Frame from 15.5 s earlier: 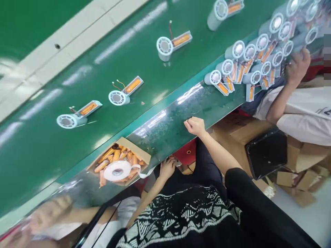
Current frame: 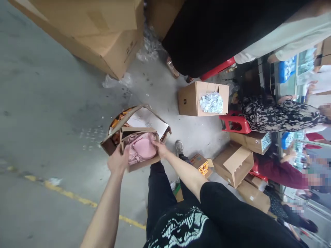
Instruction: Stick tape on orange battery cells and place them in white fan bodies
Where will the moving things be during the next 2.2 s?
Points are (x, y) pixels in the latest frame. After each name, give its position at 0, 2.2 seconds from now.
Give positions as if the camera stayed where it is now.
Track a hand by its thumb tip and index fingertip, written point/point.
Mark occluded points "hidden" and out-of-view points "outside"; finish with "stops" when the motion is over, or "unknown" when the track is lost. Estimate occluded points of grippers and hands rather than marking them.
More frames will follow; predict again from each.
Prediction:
small cardboard box with pink pouch: (137, 143) (205, 171)
large cardboard box of orange batteries: (129, 122) (142, 134)
left hand: (129, 147)/(122, 147) (149, 132)/(148, 133)
right hand: (150, 142)/(150, 141) (188, 181)/(186, 183)

